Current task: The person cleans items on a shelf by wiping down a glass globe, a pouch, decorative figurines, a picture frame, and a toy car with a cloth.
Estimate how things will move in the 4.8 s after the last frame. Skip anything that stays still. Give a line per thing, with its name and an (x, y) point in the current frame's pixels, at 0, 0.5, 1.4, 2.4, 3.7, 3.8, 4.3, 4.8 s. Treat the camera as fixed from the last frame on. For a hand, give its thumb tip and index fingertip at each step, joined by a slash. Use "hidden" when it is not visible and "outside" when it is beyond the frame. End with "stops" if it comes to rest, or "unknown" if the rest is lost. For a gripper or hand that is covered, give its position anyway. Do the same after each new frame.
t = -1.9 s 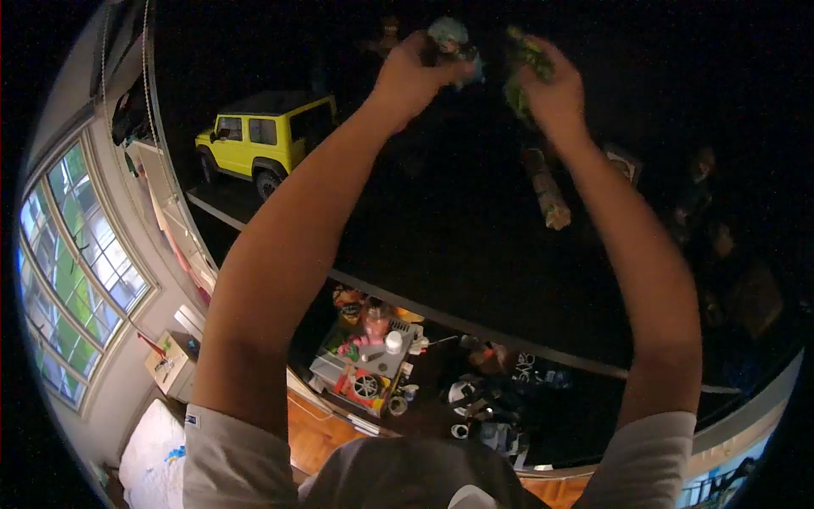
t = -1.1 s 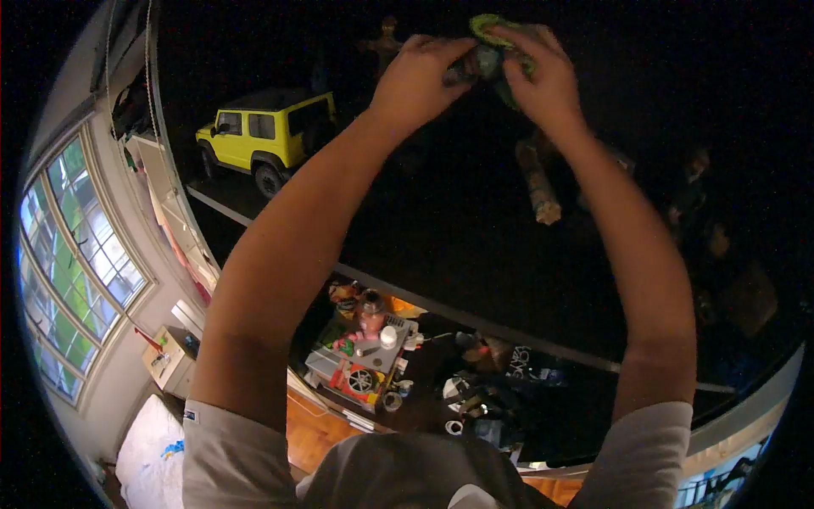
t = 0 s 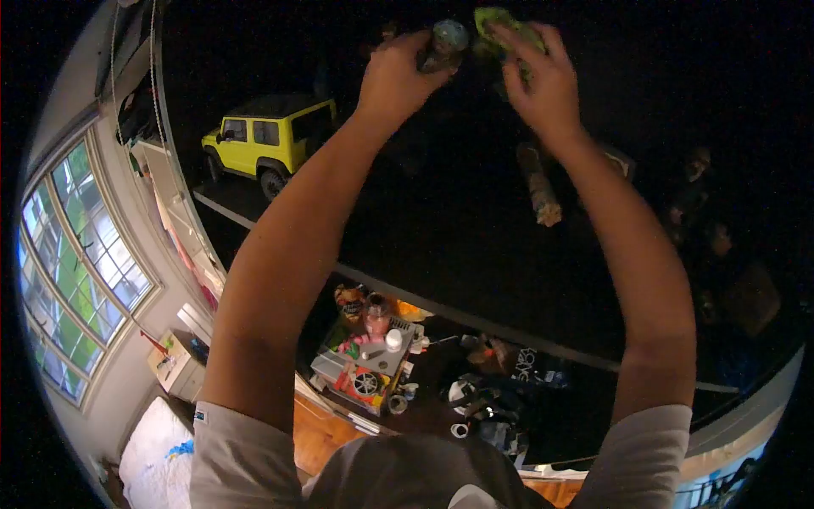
small blue figurine: (445, 45) (459, 42) (462, 43) (480, 77) (452, 43) (449, 49) (442, 64) (430, 65)
green cloth: (501, 34) (497, 26) (513, 69) (501, 34) (485, 66) (488, 66) (509, 43) (480, 76)
left hand: (453, 67)/(427, 31) (465, 71)/(445, 43) (463, 66)/(459, 45) (484, 98)/(478, 76) (461, 48)/(460, 43) (462, 50)/(464, 48) (454, 45)/(452, 49) (441, 43)/(441, 45)
right hand: (505, 65)/(490, 30) (500, 59)/(480, 21) (505, 44)/(493, 23) (503, 5)/outside (484, 43)/(492, 41) (482, 43)/(490, 39) (507, 27)/(509, 17) (472, 63)/(472, 46)

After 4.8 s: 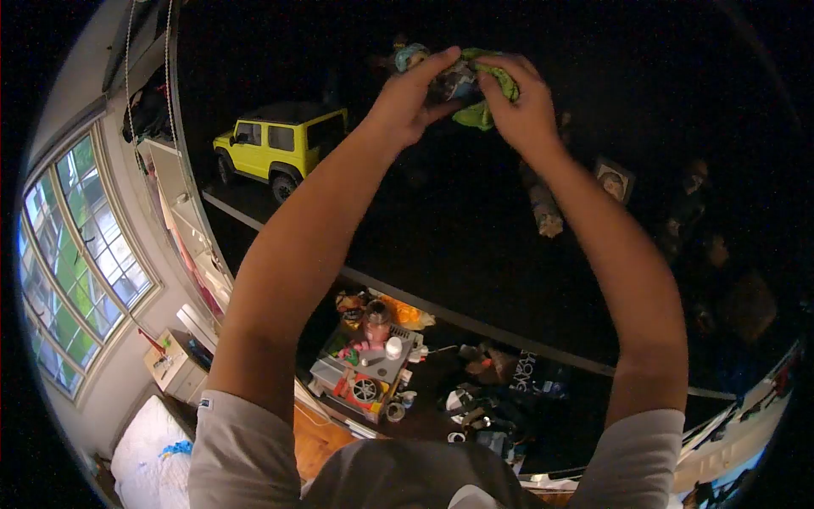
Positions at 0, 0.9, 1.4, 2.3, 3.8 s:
small blue figurine: (440, 76) (437, 66) (435, 61) (437, 69) (481, 149)
green cloth: (488, 89) (472, 88) (477, 73) (469, 102) (525, 97)
left hand: (452, 56)/(451, 58) (426, 52)/(444, 66) (420, 51)/(443, 61) (437, 45)/(449, 53) (499, 172)/(477, 159)
right hand: (481, 76)/(481, 59) (471, 118)/(448, 96) (468, 120)/(455, 99) (469, 86)/(474, 67) (529, 71)/(527, 74)

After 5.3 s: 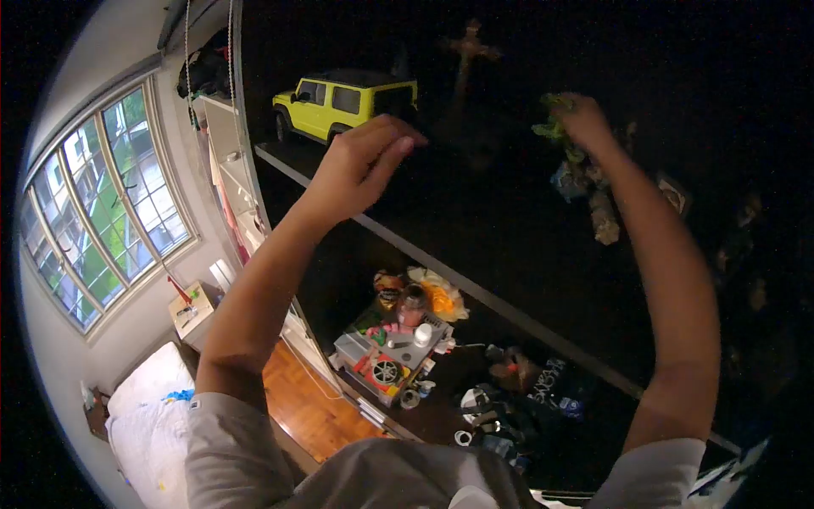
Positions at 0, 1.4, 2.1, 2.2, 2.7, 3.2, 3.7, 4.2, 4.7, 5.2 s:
green cloth: (556, 123) (456, 80) (442, 167) (436, 174) (310, 162) (207, 332) (238, 345) (199, 337) (186, 352) (245, 384)
yellow-green toy jeep: (346, 107) (373, 112) (269, 146) (249, 169) (246, 279) (218, 322) (214, 322) (211, 322) (201, 333) (202, 347)
left hand: (407, 143)/(414, 142) (330, 90)/(348, 96) (195, 144)/(242, 118) (179, 174)/(226, 145) (197, 296)/(239, 268) (185, 344)/(212, 308) (197, 343)/(212, 321) (217, 346)/(213, 327) (193, 356)/(206, 331) (171, 352)/(190, 323)
right hand: (551, 107)/(555, 98) (435, 51)/(436, 43) (422, 140)/(426, 122) (401, 154)/(412, 127) (300, 170)/(296, 136) (230, 350)/(203, 343) (251, 342)/(230, 333) (205, 354)/(199, 334) (204, 375)/(188, 365) (264, 398)/(248, 391)

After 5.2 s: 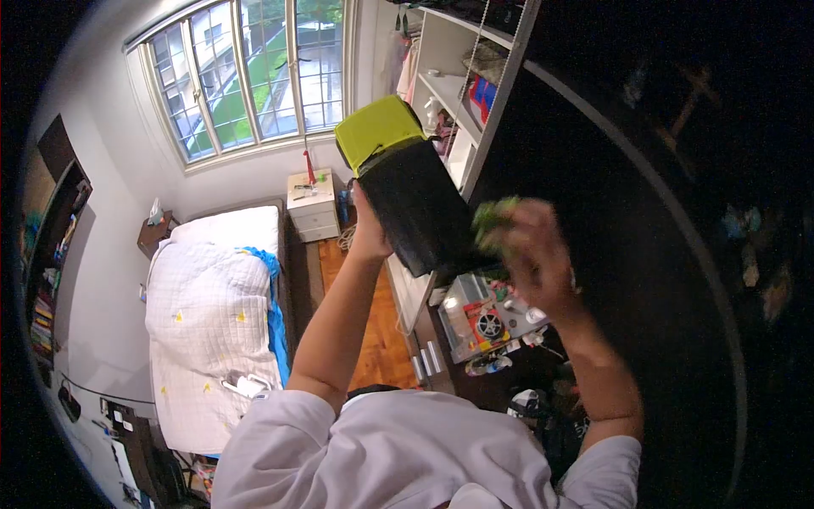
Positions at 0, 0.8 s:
green cloth: (493, 224) (484, 198)
yellow-green toy jeep: (404, 186) (433, 203)
left hand: (372, 168)/(414, 155) (428, 192)/(434, 171)
right hand: (502, 248)/(495, 231) (483, 224)/(478, 197)

